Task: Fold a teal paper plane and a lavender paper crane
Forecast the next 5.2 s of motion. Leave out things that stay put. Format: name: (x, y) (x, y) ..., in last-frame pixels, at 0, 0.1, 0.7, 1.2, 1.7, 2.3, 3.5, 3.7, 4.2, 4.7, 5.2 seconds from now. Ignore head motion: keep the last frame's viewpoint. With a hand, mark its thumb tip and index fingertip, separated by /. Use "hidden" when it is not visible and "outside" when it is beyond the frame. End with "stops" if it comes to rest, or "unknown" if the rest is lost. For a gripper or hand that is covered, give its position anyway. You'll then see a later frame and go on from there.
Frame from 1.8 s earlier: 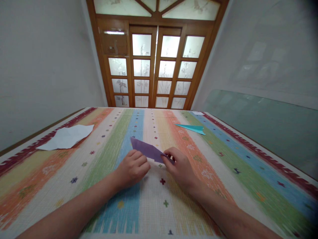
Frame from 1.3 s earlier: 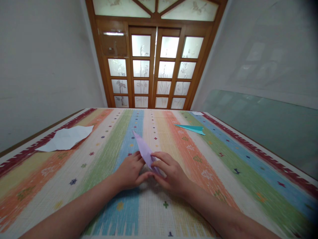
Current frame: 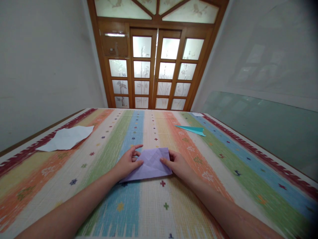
lavender origami paper: (150, 164) (151, 165) (150, 167) (147, 170) (145, 170) (145, 171) (147, 169) (150, 169) stops
left hand: (144, 162)/(143, 147) (144, 163)/(144, 148) (141, 166)/(146, 160) (141, 166)/(147, 157) (142, 166)/(146, 157) (144, 167)/(150, 160) (148, 177)/(150, 160) stops
right hand: (161, 159)/(159, 155) (160, 159)/(161, 155) (162, 167)/(159, 158) (160, 175)/(149, 168) (155, 178)/(147, 173) (154, 179)/(146, 174) (155, 184)/(150, 178) (159, 186)/(155, 184) (172, 197)/(170, 194) (165, 164)/(162, 163) (158, 171)/(151, 160)

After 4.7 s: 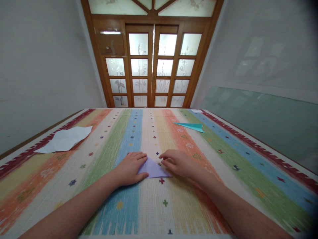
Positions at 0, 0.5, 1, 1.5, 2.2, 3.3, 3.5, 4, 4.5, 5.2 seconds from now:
lavender origami paper: (152, 169) (150, 169) (149, 168) (151, 169) (153, 169) (149, 162) (152, 161) (150, 163) (149, 169) (146, 169)
left hand: (147, 176)/(149, 158) (147, 175)/(150, 158) (148, 172)/(147, 155) (147, 173)/(149, 157) (146, 178)/(153, 165) (139, 160)/(147, 155) (138, 159)/(148, 153) (144, 162)/(153, 156) (144, 163)/(151, 153) (143, 161)/(145, 149)
right hand: (164, 162)/(160, 161) (156, 169)/(149, 158) (159, 172)/(155, 167) (173, 178)/(178, 180) (161, 163)/(155, 163) (159, 163)/(153, 158) (160, 156)/(156, 147) (160, 151)/(151, 160) (158, 153)/(150, 162) (155, 158)/(152, 162)

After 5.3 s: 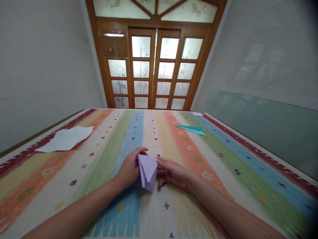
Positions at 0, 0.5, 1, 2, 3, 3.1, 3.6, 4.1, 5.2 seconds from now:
lavender origami paper: (148, 171) (153, 169) (151, 165) (153, 171) (151, 170) (152, 170) (152, 172) (153, 168) (155, 169)
left hand: (146, 163)/(148, 151) (143, 153)/(147, 150) (144, 155)/(145, 154) (147, 171)/(154, 161) (142, 172)/(151, 160) (143, 174)/(150, 159) (148, 185)/(154, 160) (150, 179)/(154, 180) (152, 182)/(153, 182)
right hand: (157, 161)/(154, 164) (159, 158)/(158, 156) (158, 167)/(156, 152) (160, 166)/(152, 159) (158, 170)/(152, 158) (158, 171)/(152, 159) (156, 164)/(150, 159) (157, 165)/(151, 159) (161, 185)/(152, 171)

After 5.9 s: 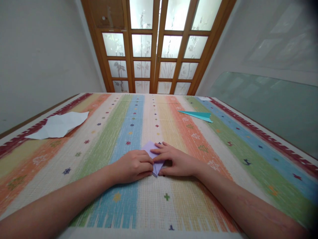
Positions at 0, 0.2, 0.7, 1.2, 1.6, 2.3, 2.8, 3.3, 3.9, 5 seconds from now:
left hand: (152, 172)/(153, 173) (150, 173)/(150, 174) (148, 172)/(148, 174) (147, 170)/(147, 171) (146, 169)/(146, 169) (147, 175)/(148, 174) (146, 167)/(149, 167) (146, 161)/(153, 148) (145, 165)/(150, 149) (147, 164)/(152, 152)
right hand: (160, 175)/(151, 163) (160, 171)/(154, 165) (158, 164)/(156, 164) (158, 163)/(156, 163) (158, 162)/(156, 164) (157, 167)/(156, 168) (156, 168)/(154, 168) (156, 161)/(153, 160) (157, 160)/(152, 144) (159, 154)/(163, 147)

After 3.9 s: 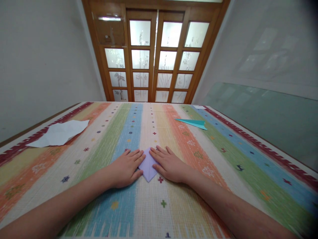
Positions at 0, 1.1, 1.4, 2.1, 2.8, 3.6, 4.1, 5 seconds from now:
lavender origami paper: (148, 165) (152, 166) (152, 168) (154, 175) (153, 176) (157, 173) (158, 173) (153, 172)
left hand: (143, 172)/(147, 156) (144, 171)/(150, 159) (144, 173)/(150, 160) (143, 175)/(150, 159) (145, 174)/(153, 166) (145, 173)/(153, 166) (145, 174)/(153, 168) (148, 184)/(153, 170)
right hand: (154, 166)/(149, 151) (156, 161)/(160, 154) (158, 161)/(161, 156) (155, 166)/(153, 166) (153, 169)/(152, 170) (173, 178)/(177, 185) unknown

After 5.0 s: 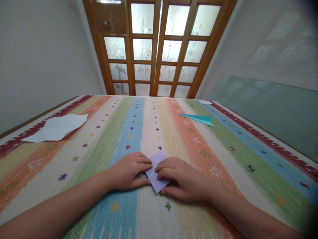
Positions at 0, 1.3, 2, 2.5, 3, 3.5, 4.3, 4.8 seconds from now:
lavender origami paper: (157, 173) (158, 176) (161, 177) stops
left hand: (152, 185)/(156, 170) (156, 193)/(156, 178) (152, 189)/(157, 185) (148, 189)/(158, 179) (148, 188)/(160, 178) (148, 189)/(160, 179) (153, 207)/(165, 186) (153, 209)/(163, 188)
right hand: (163, 194)/(158, 181) (164, 181)/(161, 180) (164, 178)/(164, 181) (158, 176)/(162, 175) (157, 176)/(161, 175) (168, 172)/(166, 173) (174, 175)/(166, 182) (177, 186)/(170, 190)

